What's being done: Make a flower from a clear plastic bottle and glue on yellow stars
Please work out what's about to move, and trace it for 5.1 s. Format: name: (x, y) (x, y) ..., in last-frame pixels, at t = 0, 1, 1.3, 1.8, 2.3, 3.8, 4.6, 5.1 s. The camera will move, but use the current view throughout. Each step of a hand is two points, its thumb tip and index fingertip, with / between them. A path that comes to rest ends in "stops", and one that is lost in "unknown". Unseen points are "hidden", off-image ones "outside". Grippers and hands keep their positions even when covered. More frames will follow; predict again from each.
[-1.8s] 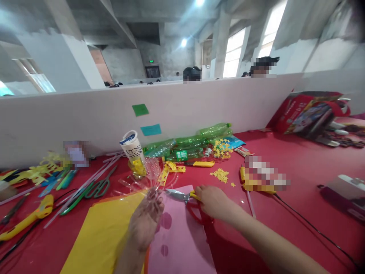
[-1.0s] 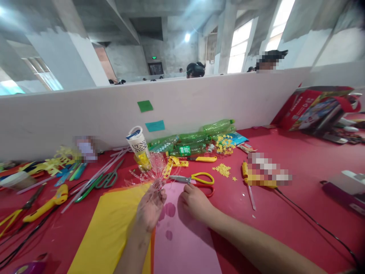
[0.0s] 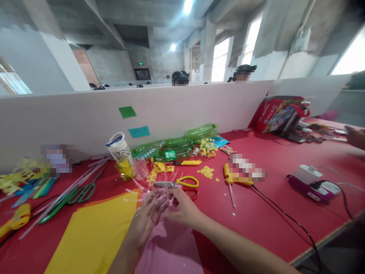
clear plastic bottle flower: (155, 198) (164, 218) (164, 214) (160, 205) stops
pile of yellow paper stars: (206, 172) (206, 172) (206, 172) (206, 172) (203, 171) hidden (205, 205) (201, 217)
left hand: (157, 200)/(158, 190) (153, 199)/(154, 197) (152, 200)/(152, 197) (148, 198)/(145, 194) (140, 194)/(136, 187) (134, 250)/(139, 226) (197, 257)/(200, 262) (196, 263)/(202, 237)
right hand: (166, 214)/(165, 194) (179, 197)/(178, 193) (182, 203)/(177, 191) (178, 192)/(177, 186) (198, 172)/(198, 167) unknown

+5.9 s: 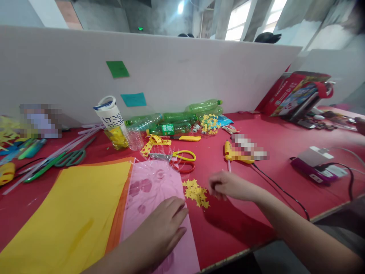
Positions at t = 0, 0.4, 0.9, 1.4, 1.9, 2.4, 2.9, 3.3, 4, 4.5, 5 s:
yellow hot glue gun: (233, 155) (233, 155) (232, 154) (232, 145) (206, 159) (203, 158) (224, 153) (219, 146) (216, 154) (224, 147) (204, 149)
yellow paper star: hidden hidden (217, 194) (217, 194) (217, 194) (217, 194) (217, 194) (217, 194) (213, 183) (211, 173) (188, 167)
left hand: (185, 228)/(192, 215) (196, 220)/(206, 202) (192, 217)/(192, 220) (210, 199)/(215, 194) (222, 186)/(219, 182) (220, 188)/(218, 182) (219, 197)/(218, 182) (207, 209)/(208, 212) (227, 198)/(220, 199) (206, 172)/(210, 174) (184, 171)/(186, 173)
right hand: (215, 191)/(209, 193) (208, 160)/(194, 163) (227, 152)/(227, 148) (227, 150)/(218, 144) (231, 161)/(227, 159) (238, 153)/(232, 170) (216, 167)/(209, 162) (214, 148)/(210, 148) (210, 155)/(208, 156) (211, 156)/(212, 151) (193, 164)/(193, 162)

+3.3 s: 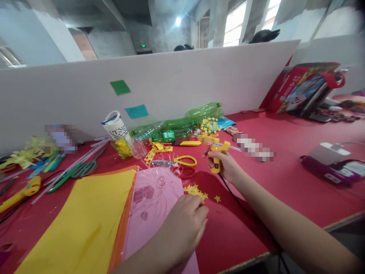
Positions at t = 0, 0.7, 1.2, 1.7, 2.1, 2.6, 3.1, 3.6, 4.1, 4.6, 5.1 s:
yellow hot glue gun: (217, 150) (212, 152) (217, 147) (192, 151) (178, 161) (161, 165) (165, 164) (166, 161) (169, 160) (164, 172) (162, 172)
yellow paper star: (217, 199) (211, 188) (206, 178) (181, 174) (171, 180) hidden hidden hidden (142, 173) stops
left hand: (206, 216)/(208, 219) (229, 204)/(223, 205) (201, 177)/(206, 179) (179, 177)/(181, 179) (170, 182)/(172, 186) (162, 177)/(167, 174) (164, 177)/(167, 182) (163, 181)/(167, 185) (143, 176)/(144, 183) (139, 176)/(142, 181) (140, 176)/(142, 181)
right hand: (210, 152)/(207, 153) (209, 159)/(207, 160) (206, 161)/(207, 156) (186, 170)/(187, 168) (175, 177)/(176, 171) (168, 174)/(166, 170) (167, 176)/(168, 172) (167, 175)/(165, 173) (168, 176)/(167, 174) (167, 184)/(164, 179) (165, 184)/(160, 177)

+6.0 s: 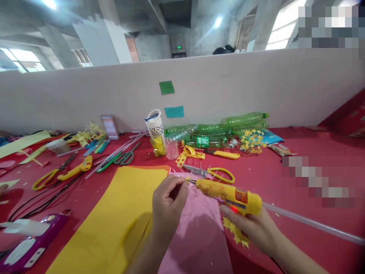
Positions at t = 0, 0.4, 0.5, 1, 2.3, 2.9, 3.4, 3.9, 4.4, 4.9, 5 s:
clear plastic bottle flower: (190, 193) (190, 193) (190, 193) (190, 193) (191, 182) (192, 183) stops
yellow hot glue gun: (229, 196) (238, 184) (241, 183) (222, 190) (211, 172) (208, 173) (208, 172) (211, 170) (213, 169) (215, 168) (218, 166)
yellow paper star: (187, 180) (192, 183) (196, 185) (204, 191) (203, 184) stops
left hand: (185, 184)/(188, 189) (189, 186)/(190, 191) (193, 186)/(193, 194) (197, 189)/(200, 199) (199, 186)/(201, 181) (201, 188)/(202, 182) (200, 189)/(201, 185) (198, 184)/(201, 186) (199, 184)/(202, 188) (197, 182)/(200, 186) (196, 183)/(199, 184)
right hand: (219, 205)/(211, 198) (221, 193)/(219, 190) (218, 192)/(218, 189) (209, 194)/(211, 193) (206, 181)/(207, 182) (204, 183)/(207, 183) (206, 183)/(207, 182) (207, 181)/(209, 180) (207, 179)/(211, 179) (210, 178)/(212, 179) (212, 176)/(214, 177)

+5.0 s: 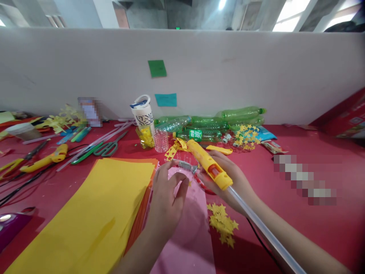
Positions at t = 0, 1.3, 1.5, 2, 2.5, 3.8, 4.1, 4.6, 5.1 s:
clear plastic bottle flower: (180, 183) (179, 185) (175, 190) (172, 191) (172, 193) (190, 207) stops
yellow hot glue gun: (209, 164) (228, 155) (238, 153) (228, 184) (232, 176) (255, 164) (255, 168) (253, 170) (253, 186)
yellow paper star: (190, 183) (189, 176) (190, 178) (190, 176) (191, 174) (188, 170) stops
left hand: (183, 181)/(187, 182) (179, 185)/(178, 180) (165, 178)/(164, 183) (162, 173)/(165, 181) (151, 167)/(156, 174) (220, 223)/(221, 223) (234, 235)/(235, 239) (231, 224)/(234, 229) (234, 199)/(233, 202)
right hand: (201, 175)/(204, 177) (215, 170)/(220, 168) (221, 167)/(225, 167) (214, 195)/(219, 194) (220, 186)/(222, 186) (241, 167)/(235, 174) (241, 173)/(237, 178) (242, 179)/(240, 184) (237, 197)/(239, 202)

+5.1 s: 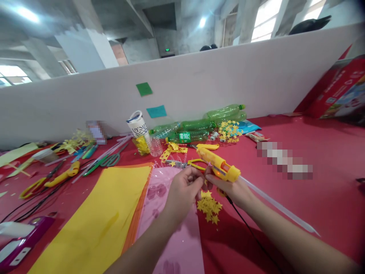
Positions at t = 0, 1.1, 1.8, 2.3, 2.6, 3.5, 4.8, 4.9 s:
clear plastic bottle flower: (163, 183) (163, 183) (163, 183) (163, 183) (163, 183) (163, 183) (160, 176) (160, 176)
yellow hot glue gun: (218, 165) (220, 172) (211, 182) (210, 183) (212, 183) (203, 177) (179, 152) (178, 154)
yellow paper star: (204, 180) (179, 164) (176, 166) (176, 165) (176, 166) (179, 174) (168, 164) (167, 166)
left hand: (204, 177)/(204, 180) (178, 167)/(178, 169) (174, 170)/(176, 172) (174, 170)/(176, 171) (174, 170)/(176, 171) (175, 174)/(175, 179) (160, 172)/(165, 169) (160, 171)/(164, 171)
right hand: (206, 175)/(209, 180) (209, 180)/(208, 183) (203, 193)/(204, 190) (201, 193)/(205, 195) (201, 193)/(205, 196) (190, 180)/(191, 178) (174, 161)/(174, 162) (172, 163)/(173, 164)

